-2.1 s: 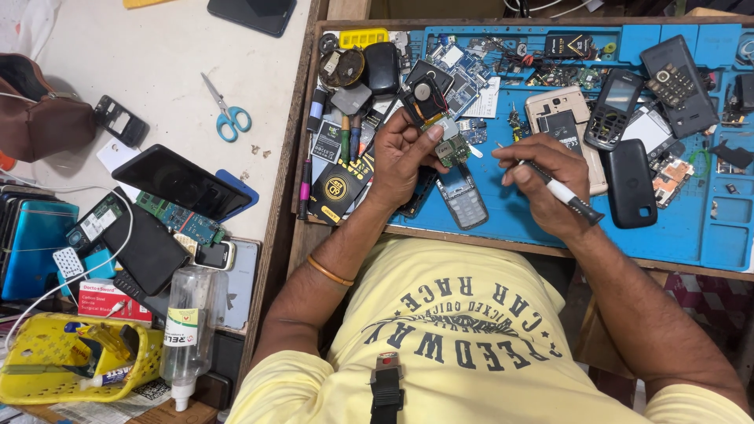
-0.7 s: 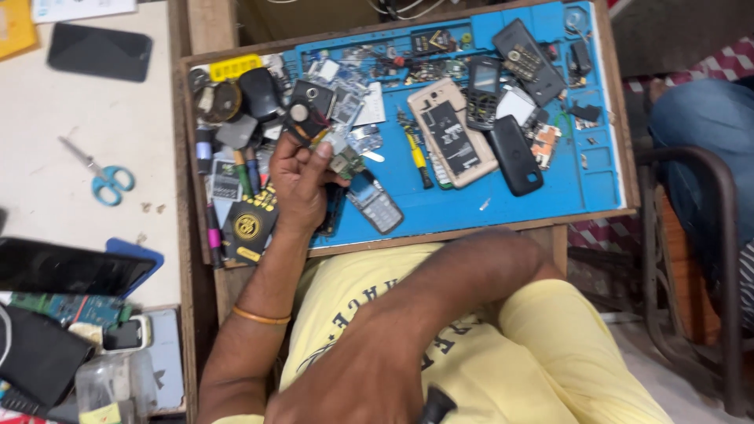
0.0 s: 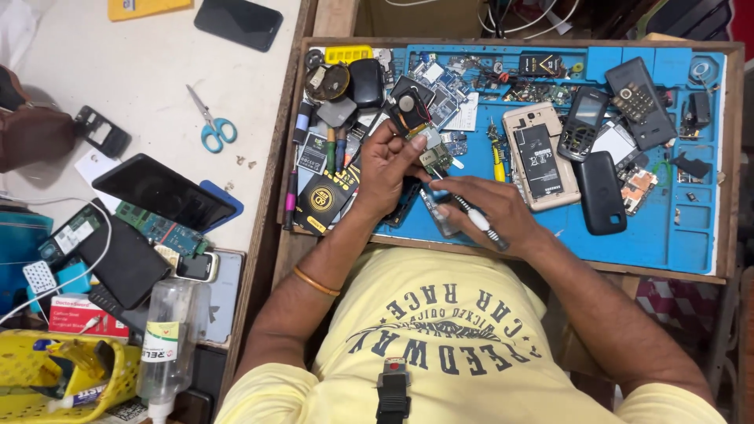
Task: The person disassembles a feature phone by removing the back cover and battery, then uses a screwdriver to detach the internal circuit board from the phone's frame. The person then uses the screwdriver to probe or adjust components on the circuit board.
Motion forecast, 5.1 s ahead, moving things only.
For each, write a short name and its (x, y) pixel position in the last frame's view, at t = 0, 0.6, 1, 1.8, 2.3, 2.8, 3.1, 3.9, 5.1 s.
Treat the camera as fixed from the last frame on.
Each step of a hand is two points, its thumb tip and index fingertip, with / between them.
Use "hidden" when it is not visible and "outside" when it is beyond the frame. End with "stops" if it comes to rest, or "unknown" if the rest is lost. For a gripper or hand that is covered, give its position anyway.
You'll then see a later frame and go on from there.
black and white screwdriver: (471, 213) (515, 203) (510, 180) (506, 183) (506, 183) (492, 188) (490, 185) (494, 185) (474, 199)
right hand: (446, 212)/(437, 187) (476, 187)/(485, 184) (486, 177)/(488, 161) (483, 180)/(487, 164) (484, 181)/(486, 164) (474, 184)/(477, 166) (473, 181)/(474, 165) (477, 179)/(477, 166) (466, 188)/(461, 178)

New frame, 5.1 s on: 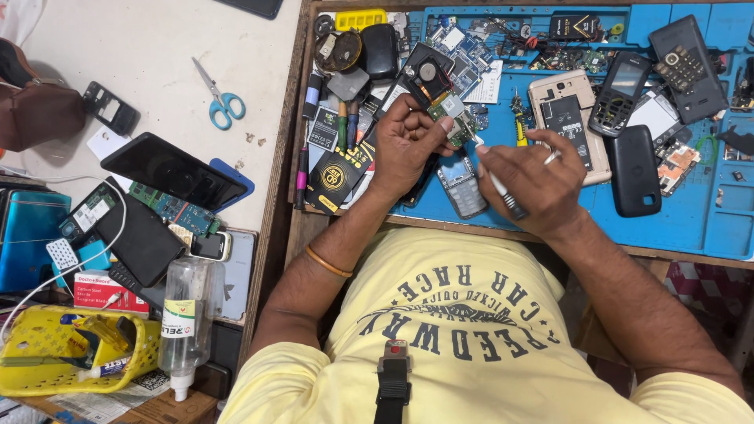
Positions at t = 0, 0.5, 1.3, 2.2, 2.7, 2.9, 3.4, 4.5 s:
green phone circuit board with speaker: (442, 104) (449, 107) (467, 124) (439, 96) (441, 97) (440, 99) stops
black and white screwdriver: (494, 177) (524, 133) (501, 148) (523, 156) (505, 169) (499, 170) (494, 175) (511, 164)
left hand: (445, 122)/(437, 112) (452, 130)/(442, 118) (465, 146)/(450, 138) (440, 115)/(436, 100) (442, 118)/(436, 104) (444, 118)/(436, 104) (444, 119)/(437, 106) (444, 122)/(437, 111)
right hand: (485, 165)/(481, 153) (496, 140)/(504, 119) (488, 143)/(489, 125) (504, 148)/(503, 129) (491, 160)/(488, 146) (487, 162)/(483, 149) (484, 166)/(479, 155) (499, 158)/(495, 148)

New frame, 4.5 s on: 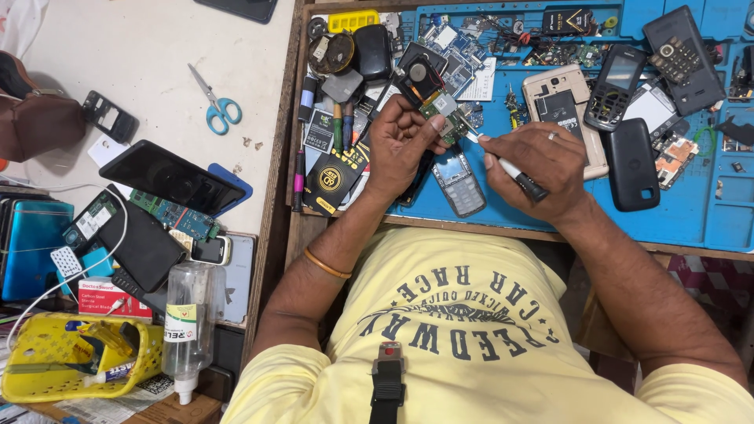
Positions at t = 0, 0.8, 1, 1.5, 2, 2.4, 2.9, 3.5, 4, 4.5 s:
green phone circuit board with speaker: (435, 101) (435, 102) (436, 102) (438, 103) (437, 101) (439, 102) (432, 98) (438, 102) (445, 104) (454, 115)
left hand: (436, 121)/(429, 110) (436, 121)/(430, 111) (436, 121)/(430, 111) (438, 122)/(432, 113) (437, 120)/(430, 111) (437, 121)/(431, 111) (434, 117)/(427, 107) (437, 121)/(430, 112) (441, 125)/(437, 111) (452, 136)/(448, 112)

